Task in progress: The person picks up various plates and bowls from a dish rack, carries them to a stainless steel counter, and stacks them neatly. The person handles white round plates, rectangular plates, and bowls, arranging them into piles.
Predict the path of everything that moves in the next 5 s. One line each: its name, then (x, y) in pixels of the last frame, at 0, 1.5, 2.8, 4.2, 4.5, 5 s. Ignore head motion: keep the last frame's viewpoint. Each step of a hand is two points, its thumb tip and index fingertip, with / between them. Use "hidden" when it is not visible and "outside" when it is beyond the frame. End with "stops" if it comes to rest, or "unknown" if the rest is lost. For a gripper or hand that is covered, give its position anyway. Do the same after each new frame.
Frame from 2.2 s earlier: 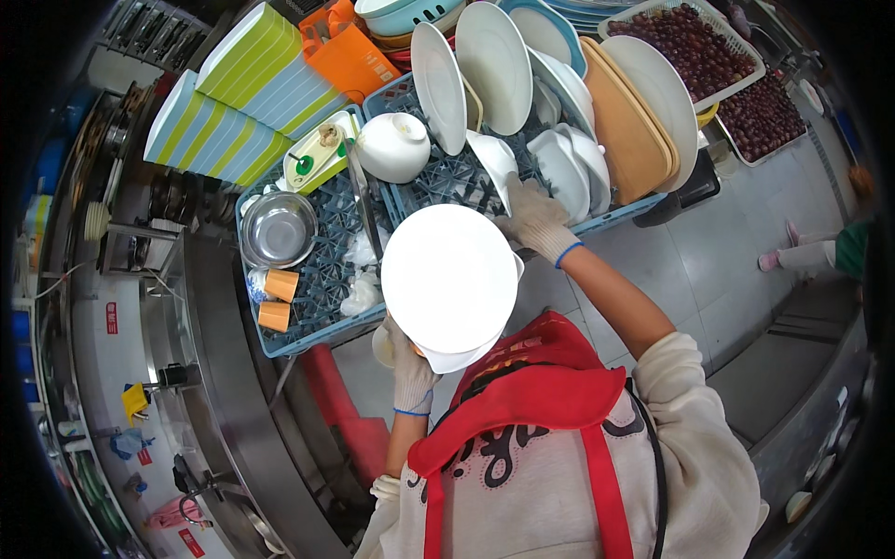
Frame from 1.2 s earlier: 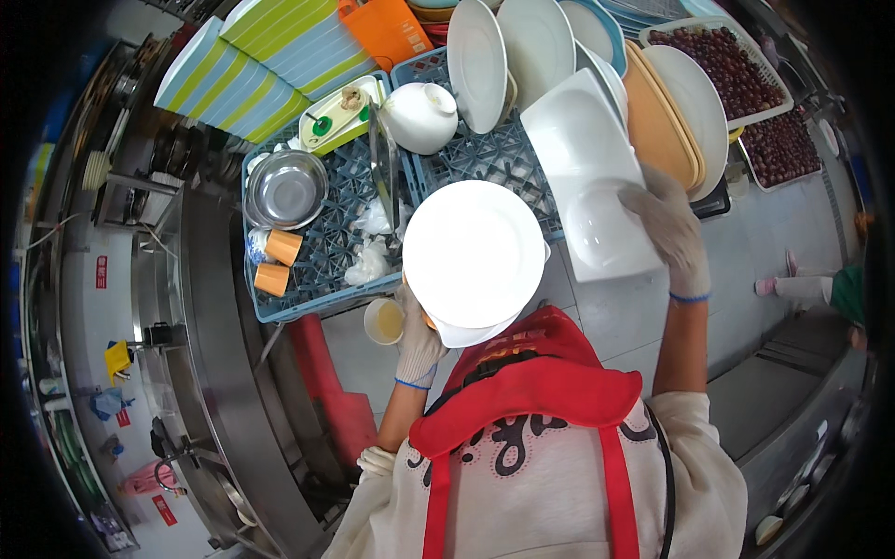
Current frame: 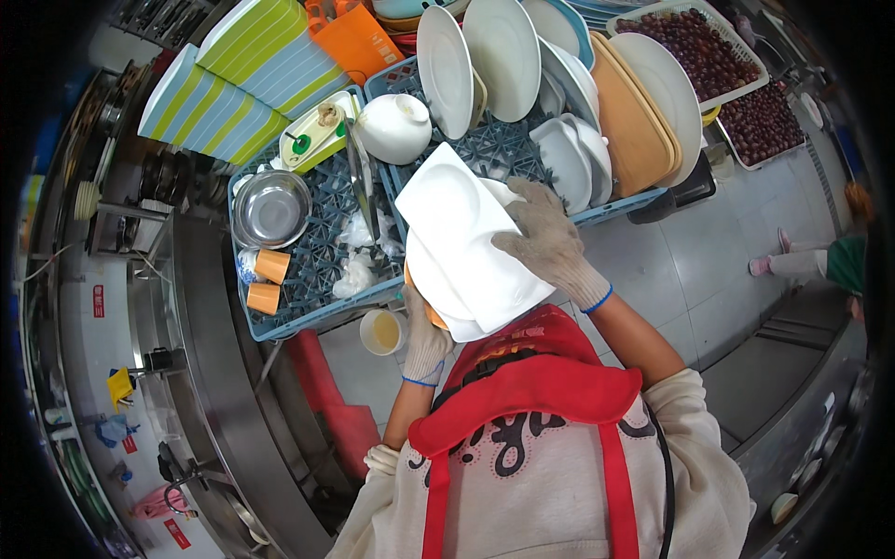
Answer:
stack of white round plates: (464, 260) (459, 261) (441, 304) (331, 276) (332, 273) (315, 275)
white rectangular divided plate: (473, 238) (464, 238) (419, 280) (329, 254) (334, 248) (311, 253)
stack of orange round plates: (427, 305) (402, 275) (372, 338) (286, 278) (289, 269) (283, 292)
left hand: (406, 286)/(422, 267) (403, 279)/(421, 263) (379, 343)/(388, 323) (277, 290)/(304, 274) (279, 283)/(303, 276) (268, 300)/(267, 295)
right hand: (502, 243)/(510, 210) (488, 250)/(504, 224) (474, 284)/(465, 258) (353, 267)/(363, 258) (354, 265)/(371, 256) (340, 274)/(351, 250)

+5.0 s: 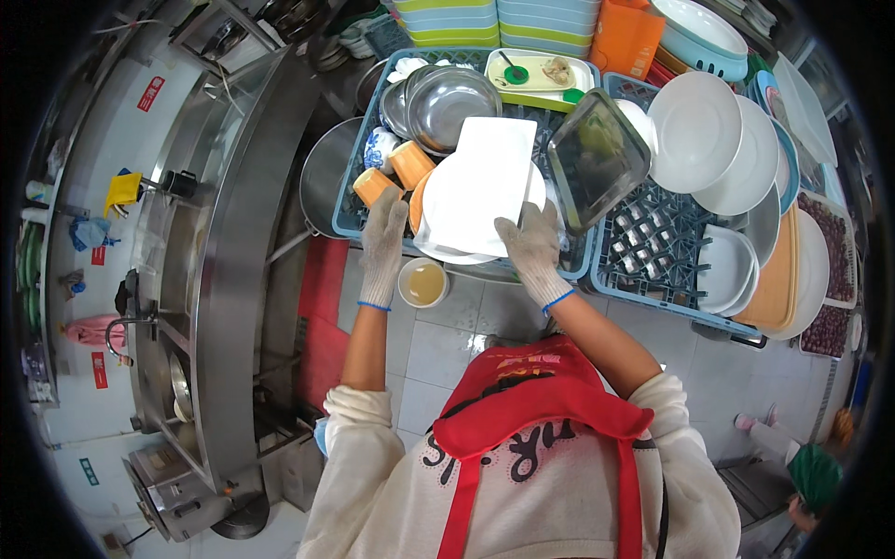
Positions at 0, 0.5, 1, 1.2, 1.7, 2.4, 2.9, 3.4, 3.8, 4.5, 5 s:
stack of white round plates: (466, 208) (500, 206) stops
cream rectangular dish with printed characters: (710, 178) (710, 178) (710, 178) (715, 183) (730, 199) (653, 259) stops
left hand: (405, 201)/(391, 192) (393, 222)/(393, 202) (437, 202)/(430, 178) (441, 212)/(430, 186) (418, 247)/(407, 224) (453, 236)/(446, 214) (440, 232)/(435, 209) (480, 210)/(467, 179) (481, 207)/(468, 183) (480, 213)/(465, 189) (485, 209)/(476, 188)
right hand: (499, 226)/(521, 211) (550, 275)/(565, 236) (712, 188)/(726, 179) (694, 162)/(701, 156) (739, 212)/(745, 198) (683, 298)/(679, 286) (736, 209)/(743, 209) (744, 167)/(743, 176) (746, 163)/(748, 164) (738, 155)/(732, 163) (748, 162)/(742, 158)

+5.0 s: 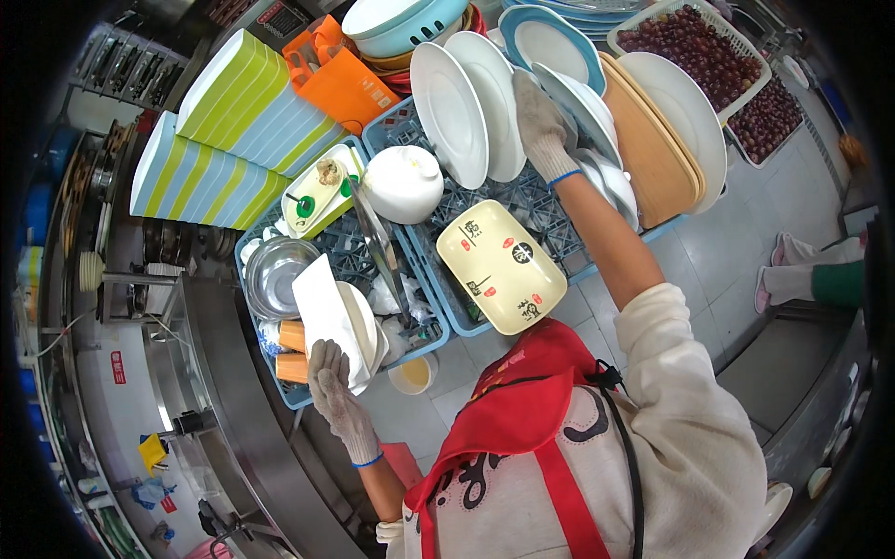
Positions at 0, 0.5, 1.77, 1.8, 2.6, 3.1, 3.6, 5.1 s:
white rectangular divided plate: (547, 101) (545, 82) (516, 54) (516, 54) (560, 38) (320, 285) (318, 347) (322, 335)
right hand: (516, 82)/(517, 78) (538, 106)/(551, 101) (531, 86)/(538, 83) (533, 88)/(540, 84) (581, 38)/(584, 28) (364, 275)/(353, 252) (342, 354)/(367, 345) (361, 351)/(380, 349)

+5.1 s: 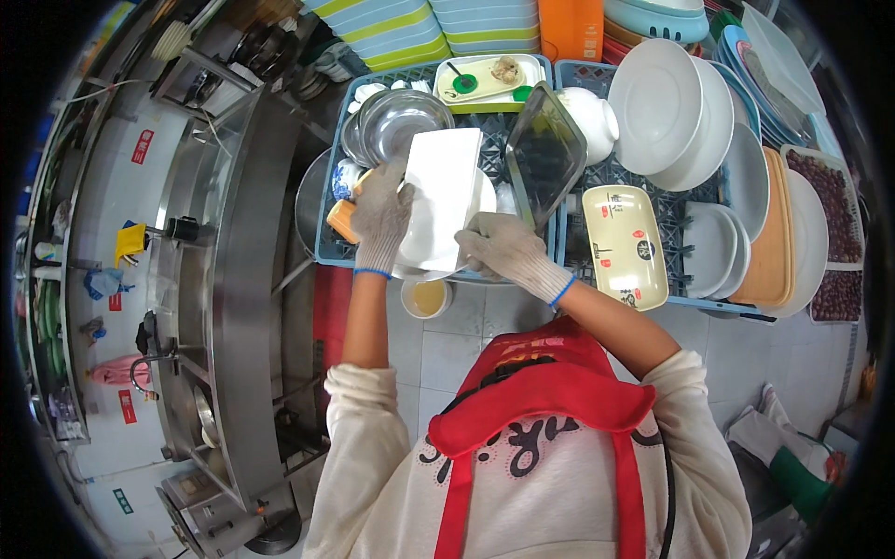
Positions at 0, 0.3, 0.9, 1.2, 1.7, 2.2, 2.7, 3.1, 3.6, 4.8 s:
cream rectangular dish with printed characters: (624, 246) (624, 246) (624, 246) (624, 249) (626, 251) (499, 211) (438, 204) stops
left hand: (408, 188)/(400, 164) (430, 168)/(407, 158) (394, 166)/(387, 167) (415, 167)/(397, 165) (394, 211)/(372, 200) (381, 223)/(376, 219) (409, 219)/(395, 209) (421, 217)/(391, 196) (415, 210)/(409, 196) (409, 199)/(405, 215)
right hand: (465, 240)/(477, 250) (500, 255)/(504, 263) (637, 246)/(630, 251) (659, 259)/(671, 244) (659, 259)/(654, 252) (570, 214)/(563, 200) (461, 227)/(481, 202) (461, 229)/(508, 189) (453, 192)/(467, 184) (457, 194)/(456, 204)

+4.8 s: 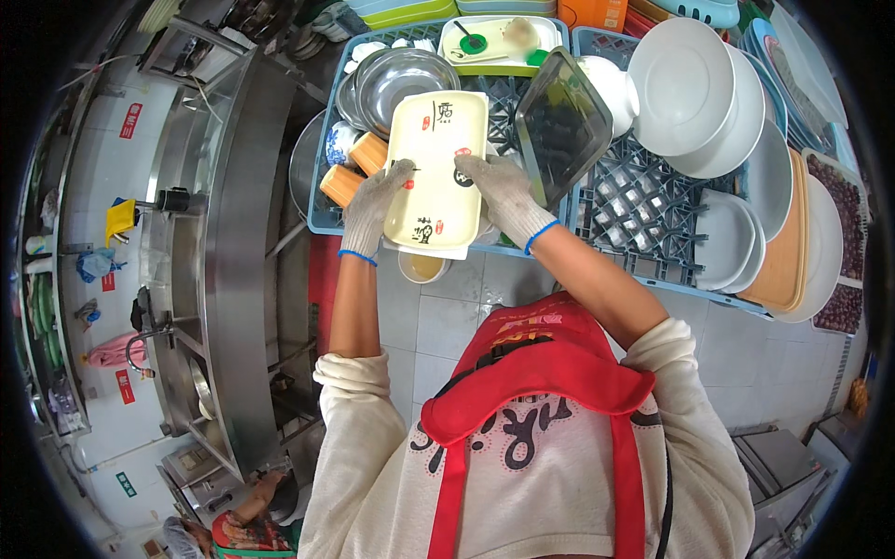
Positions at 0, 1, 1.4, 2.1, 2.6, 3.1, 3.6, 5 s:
stack of white round plates: (441, 198) (439, 202) (445, 193) (395, 314) (372, 376) (356, 404) (345, 378) (365, 296)
white rectangular divided plate: (435, 180) (431, 184) (433, 179) (366, 264) (358, 369) (343, 400) (336, 368) (359, 277)
white rectangular divided plate: (435, 177) (432, 181) (432, 177) (366, 264) (358, 368) (343, 399) (336, 367) (359, 277)
cream rectangular dish with printed characters: (435, 169) (432, 174) (428, 181) (369, 269) (364, 369) (349, 399) (340, 370) (365, 278)
left hand: (409, 166)/(403, 182) (392, 181)/(399, 180) (389, 189)/(397, 183) (330, 292)/(341, 277) (351, 392)/(361, 383) (340, 425)/(347, 412) (323, 391)/(334, 383) (342, 306)/(356, 299)
right hand: (461, 161)/(459, 171) (458, 167)/(475, 169) (459, 167)/(473, 169) (387, 257)/(404, 239) (364, 360)/(370, 335) (347, 384)/(354, 356) (343, 359)/(350, 337) (375, 254)/(378, 241)

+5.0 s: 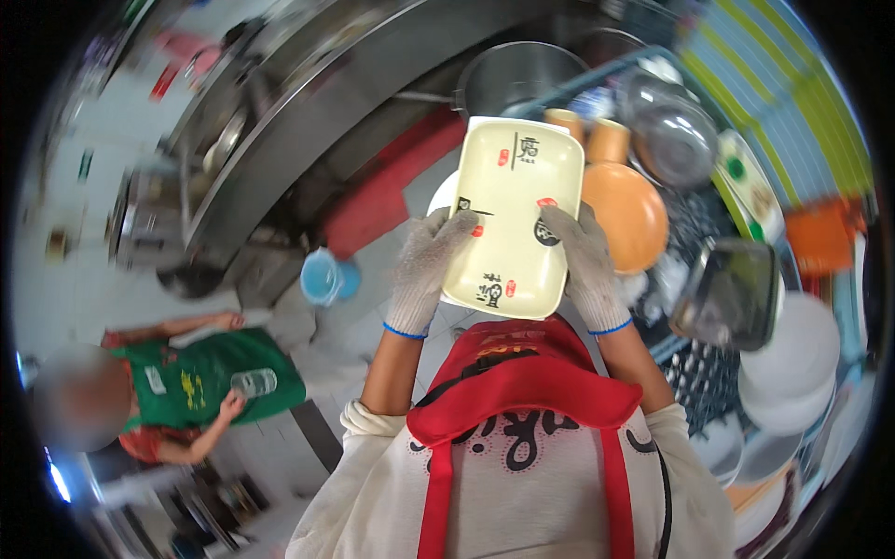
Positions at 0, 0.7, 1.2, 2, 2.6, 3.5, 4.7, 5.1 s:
stack of white round plates: (492, 232) (294, 279) (267, 284) (237, 350) (201, 374) (166, 394) (146, 399) (142, 400)
white rectangular divided plate: (510, 212) (294, 261) (262, 273) (232, 343) (197, 369) (163, 391) (144, 396) (141, 398)
white rectangular divided plate: (510, 212) (294, 261) (262, 273) (232, 343) (197, 369) (163, 391) (144, 396) (141, 398)
cream rectangular dish with printed characters: (513, 219) (297, 264) (265, 273) (234, 343) (198, 369) (164, 390) (145, 396) (141, 397)
left hand: (476, 216)/(479, 225) (278, 287)/(291, 285) (258, 300)/(273, 300) (236, 362)/(246, 359) (201, 384)/(207, 381) (163, 401)/(168, 399) (145, 404)/(148, 402) (143, 404)/(146, 403)
right hand: (550, 212)/(546, 205) (296, 244)/(315, 232) (255, 259)/(267, 249) (221, 332)/(228, 321) (189, 361)/(193, 355) (160, 385)/(165, 381) (140, 393)/(144, 388) (137, 394)/(140, 391)

